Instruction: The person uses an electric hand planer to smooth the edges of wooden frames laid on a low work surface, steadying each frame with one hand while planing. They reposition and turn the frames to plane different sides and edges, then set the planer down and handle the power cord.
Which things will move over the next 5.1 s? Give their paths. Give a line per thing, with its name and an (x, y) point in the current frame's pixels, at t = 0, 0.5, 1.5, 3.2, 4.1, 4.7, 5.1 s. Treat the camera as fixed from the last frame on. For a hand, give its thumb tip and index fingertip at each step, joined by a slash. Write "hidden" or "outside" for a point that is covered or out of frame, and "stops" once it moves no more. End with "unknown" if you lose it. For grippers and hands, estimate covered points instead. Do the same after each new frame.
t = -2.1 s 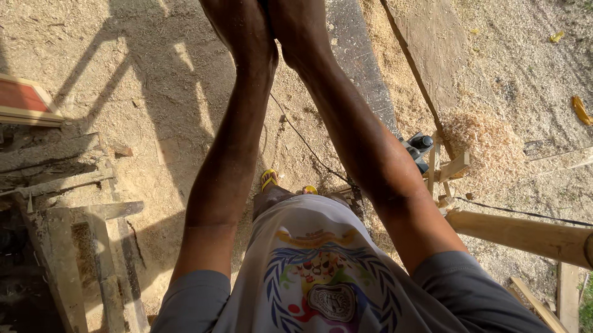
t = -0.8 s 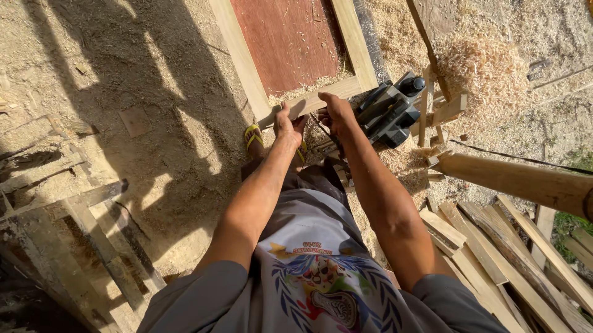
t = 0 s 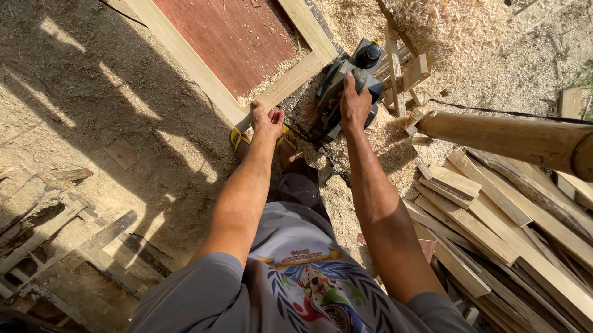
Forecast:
wooden frame with red plywood panel: (232, 42) outside stops
electric hand planer: (345, 91) (320, 82) (335, 39) outside outside outside outside
black power cord: (301, 132) (308, 151) (288, 114) (240, 4) outside outside outside
left hand: (255, 94)/(256, 98) (291, 145)/(292, 144) (231, 82)/(222, 84) outside outside outside outside
right hand: (350, 71)/(352, 84) (348, 57)/(343, 80) (346, 62)/(353, 74) outside outside outside outside

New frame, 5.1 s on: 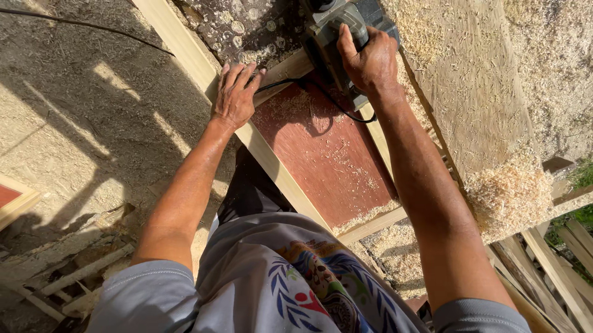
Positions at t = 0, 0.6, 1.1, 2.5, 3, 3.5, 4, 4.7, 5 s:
electric hand planer: (345, 39) outside outside outside outside outside outside (288, 25) (324, 154)
black power cord: (283, 82) (269, 51) (247, 24) outside outside outside outside outside outside
left hand: (244, 89)/(262, 72) (220, 54)/(241, 37) (205, 12)/outside outside outside outside outside (195, 6)/outside (247, 104)/(243, 70)
right hand: (341, 28)/(350, 40) outside/(332, 3) outside outside unknown

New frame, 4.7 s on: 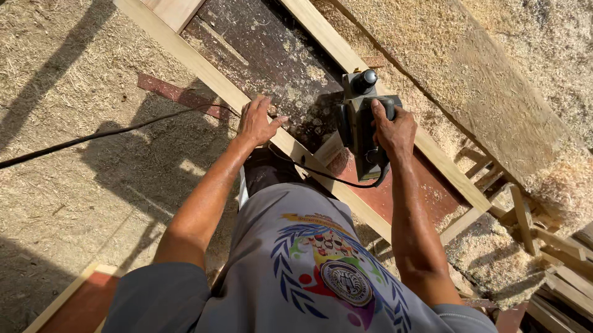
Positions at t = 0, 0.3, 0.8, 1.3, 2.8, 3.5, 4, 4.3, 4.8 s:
electric hand planer: (367, 122) (408, 197) (438, 289) (486, 270) (474, 244) (458, 222) (445, 217) (467, 220) (500, 251)
left hand: (286, 119)/(269, 97) (329, 172)/(320, 148) (374, 232)/(376, 211) (408, 252)/(407, 232) (402, 244)/(399, 232) (405, 249)/(394, 242) (415, 248)/(408, 240) (416, 247)/(416, 229) (418, 238)/(413, 224)
right hand: (375, 101)/(376, 114) (419, 181)/(416, 192) (454, 281)/(444, 289) (489, 266)/(487, 265) (474, 250)/(481, 249) (457, 228)/(465, 227) (444, 204)/(447, 199) (468, 216)/(469, 215) (498, 252)/(505, 253)

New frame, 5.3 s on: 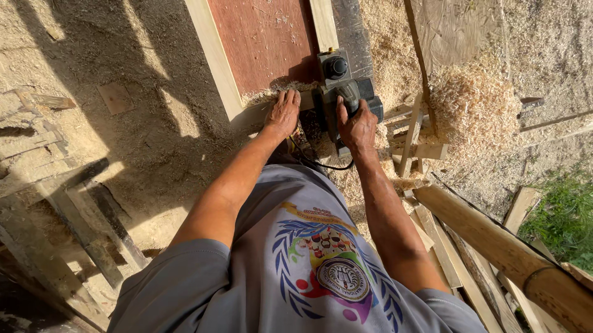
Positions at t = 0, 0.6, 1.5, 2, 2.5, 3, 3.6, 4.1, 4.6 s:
wooden frame with red plywood panel: (264, 46) (264, 46) (264, 46) (264, 46) (264, 46) (264, 46) (277, 52) (283, 53) (271, 18)
electric hand planer: (345, 97) (333, 32) outside outside (360, 12) (383, 48) (400, 92) stops
left hand: (293, 108)/(296, 91) (296, 111)/(301, 91) (299, 69)/(301, 41) (295, 65)/(302, 37) (291, 59)/(294, 41) (285, 97)/(289, 77) (244, 103)/(213, 89) (250, 109)/(244, 115) (246, 112)/(244, 115)
right hand: (340, 100)/(350, 108) (330, 40)/(340, 52) outside unknown

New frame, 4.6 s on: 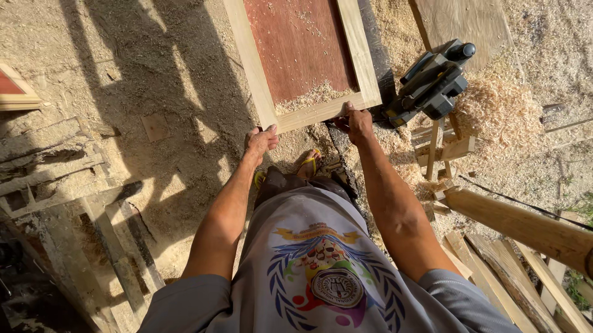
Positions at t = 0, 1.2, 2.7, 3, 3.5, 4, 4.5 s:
wooden frame with red plywood panel: (298, 51) (340, 47) outside outside outside stops
left hand: (279, 123)/(276, 128) (348, 109)/(332, 121) (352, 97)/(359, 79) (341, 100)/(348, 83) (327, 108)/(338, 90) (326, 107)/(336, 89) (324, 107)/(332, 89)
right hand: (347, 93)/(340, 101) (377, 102)/(360, 102) (354, 118)/(345, 105) (343, 121)/(337, 113) (342, 121)/(336, 112) (341, 120)/(334, 112) (343, 123)/(340, 116)

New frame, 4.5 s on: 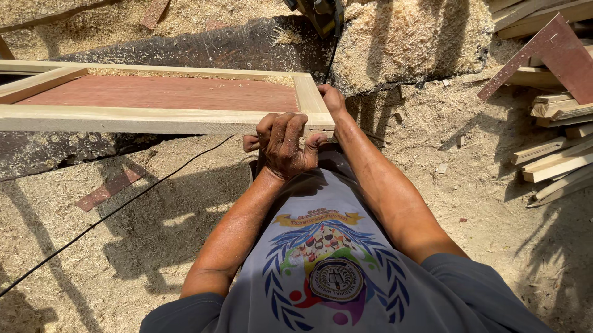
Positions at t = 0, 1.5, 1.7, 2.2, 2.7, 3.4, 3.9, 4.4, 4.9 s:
wooden frame with red plywood panel: (130, 96) (110, 89) (151, 79) (184, 60) (167, 85) (165, 106) (119, 77) (85, 67) (91, 72)
left hand: (323, 133)/(304, 118) (268, 105)/(220, 91) (106, 79)/(86, 95) (100, 32)/(94, 48) (117, 69)/(126, 71) (118, 93)/(141, 109) (74, 82)/(18, 58) (95, 67)/(69, 64) (89, 58)/(68, 69)
right hand: (318, 84)/(308, 84) (310, 64)/(303, 72) (307, 60)/(304, 70) (331, 5)/outside (231, 95)/(245, 77) (254, 101)/(272, 74) (269, 40)/outside (247, 1)/outside (202, 57)/(201, 24)

